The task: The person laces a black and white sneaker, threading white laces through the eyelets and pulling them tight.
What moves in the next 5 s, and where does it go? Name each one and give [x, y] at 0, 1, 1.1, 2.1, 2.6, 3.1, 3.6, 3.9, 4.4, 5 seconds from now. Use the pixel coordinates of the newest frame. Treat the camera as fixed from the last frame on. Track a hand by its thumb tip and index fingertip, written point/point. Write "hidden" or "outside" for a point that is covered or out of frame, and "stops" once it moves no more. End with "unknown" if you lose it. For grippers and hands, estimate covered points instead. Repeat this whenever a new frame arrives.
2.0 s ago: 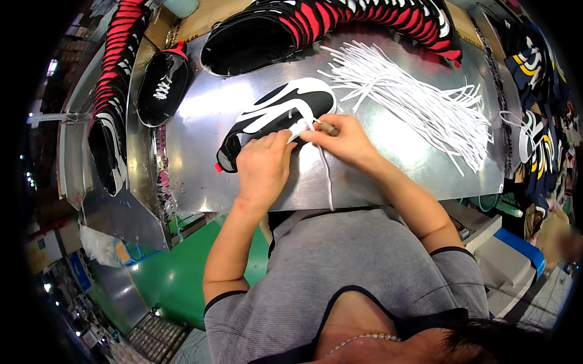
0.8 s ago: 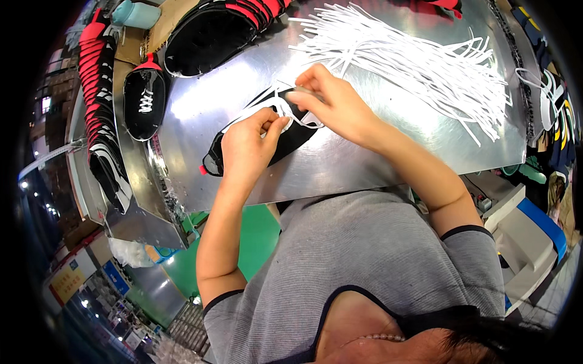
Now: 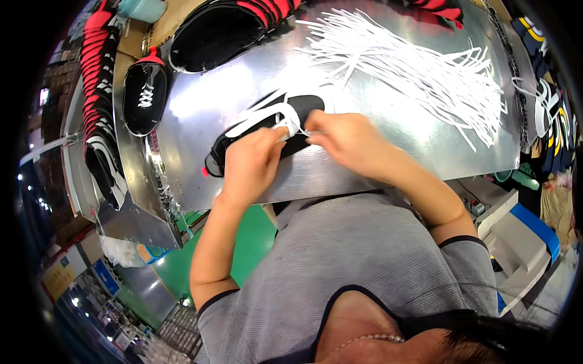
black and white sneaker upper: [269, 130] [267, 125] [267, 123] [276, 119] [284, 127] [278, 123] [282, 120] [284, 124] [287, 131] [282, 134]
white shoelace: [290, 122] [301, 141] [302, 140] [316, 121] [309, 122] [307, 139] [307, 136] [298, 130] [301, 131] [309, 127]
lacing hook tool: [312, 135] [334, 95] [334, 94] [366, 111] [328, 94] [318, 121] [313, 123] [316, 116] [321, 104] [328, 88]
left hand: [276, 150]/[282, 139] [278, 123]/[281, 121] [276, 125]/[278, 122] [298, 117]/[293, 112] [278, 101]/[292, 124] [298, 122]/[297, 122] [295, 130]/[296, 133] [277, 117]/[284, 125] [290, 135]/[287, 125] [299, 155]/[290, 151]
right hand: [322, 134]/[325, 122] [312, 109]/[320, 95] [312, 110]/[320, 95] [336, 114]/[338, 104] [307, 103]/[307, 102] [307, 129]/[314, 108] [309, 121]/[314, 117] [303, 106]/[305, 98] [302, 98]/[300, 88] [316, 93]/[314, 84]

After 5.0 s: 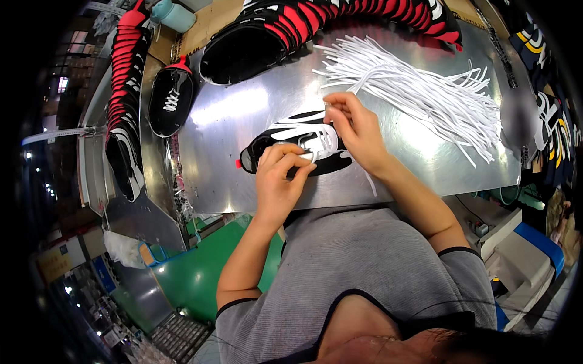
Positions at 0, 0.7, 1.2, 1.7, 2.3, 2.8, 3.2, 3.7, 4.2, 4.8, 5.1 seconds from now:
black and white sneaker upper: [296, 146] [298, 138] [302, 143] [301, 152] [295, 152] [293, 148] [301, 144] [292, 133] [297, 123] [294, 134] [298, 134]
white shoelace: [321, 141] [312, 139] [310, 154] [323, 148] [312, 158] [308, 172] [319, 147] [315, 136] [317, 130] stops
lacing hook tool: [339, 107] [344, 141] [311, 149] [324, 112] [327, 147] [339, 142] [349, 138] [347, 155] [344, 171] [336, 115] [344, 151]
left hand: [310, 166]/[303, 162] [314, 160]/[307, 153] [314, 169]/[311, 167] [314, 171]/[301, 152] [299, 156]/[288, 147] [297, 162]/[296, 142] [289, 145]/[287, 129] [310, 148]/[300, 140] [308, 147]/[305, 135] [314, 148]/[304, 138] [315, 146]/[304, 140]
right hand: [329, 111]/[327, 103] [321, 155]/[323, 147] [318, 157]/[312, 148] [309, 121]/[307, 111] [321, 148]/[323, 143] [301, 153]/[302, 138] [337, 156]/[345, 140] [343, 203]/[346, 197] [329, 182]/[328, 181] [323, 117]/[327, 109] [336, 153]/[341, 148]

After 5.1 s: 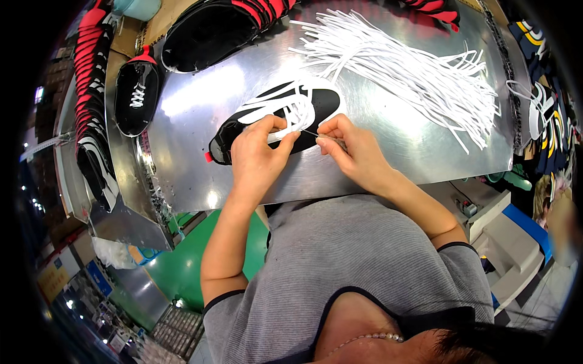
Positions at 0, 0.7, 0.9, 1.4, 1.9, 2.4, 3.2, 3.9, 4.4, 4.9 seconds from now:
black and white sneaker upper: [275, 121] [271, 129] [268, 127] [273, 134] [268, 150] [268, 147] [265, 145] [268, 140] [275, 133] [259, 136]
white shoelace: [299, 111] [297, 131] [296, 161] [293, 151] [278, 149] [289, 145] [283, 152] [286, 145] [286, 135] [271, 133]
lacing hook tool: [328, 138] [340, 141] [283, 147] [289, 137] [295, 127] [293, 115] [276, 133] [294, 132] [300, 162] [295, 158]
left hand: [296, 134]/[282, 127] [289, 150]/[285, 147] [287, 155]/[286, 155] [289, 161]/[284, 157] [264, 138]/[251, 122] [279, 135]/[259, 123] [276, 144]/[263, 124] [275, 148]/[263, 118] [263, 123]/[262, 108] [266, 160]/[257, 140]
right hand: [320, 141]/[325, 134] [332, 138]/[336, 126] [303, 147]/[294, 136] [341, 9]/outside [284, 147]/[282, 145] [281, 124]/[282, 121] [283, 138]/[284, 127] [291, 131]/[286, 125] [290, 167]/[284, 166] [291, 161]/[273, 149]

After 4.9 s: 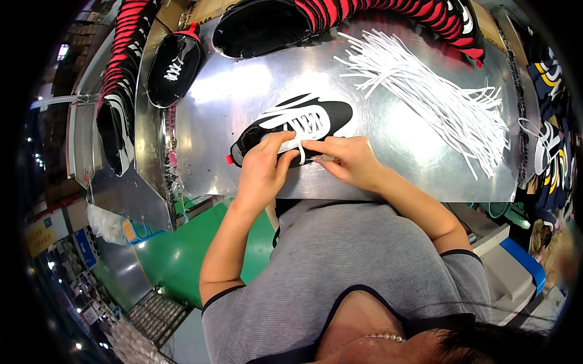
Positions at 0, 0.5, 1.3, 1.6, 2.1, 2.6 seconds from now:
black and white sneaker upper: [293, 130] [299, 133] [299, 135] [300, 135] [301, 136] [299, 146]
white shoelace: [305, 130] [313, 136] [313, 133] [313, 133] [311, 131] [314, 143]
lacing hook tool: [323, 157] [327, 151] [331, 156] [332, 157] [339, 143] [346, 129]
left hand: [296, 154]/[291, 134] [303, 159]/[297, 143] [307, 156]/[297, 142] [309, 158]/[300, 145] [313, 164]/[310, 147] [269, 178]/[257, 164]
right hand: [318, 160]/[304, 145] [319, 157]/[308, 138] [322, 161]/[328, 154] [325, 161]/[332, 156] [318, 152]/[325, 151] [338, 133]/[339, 124]

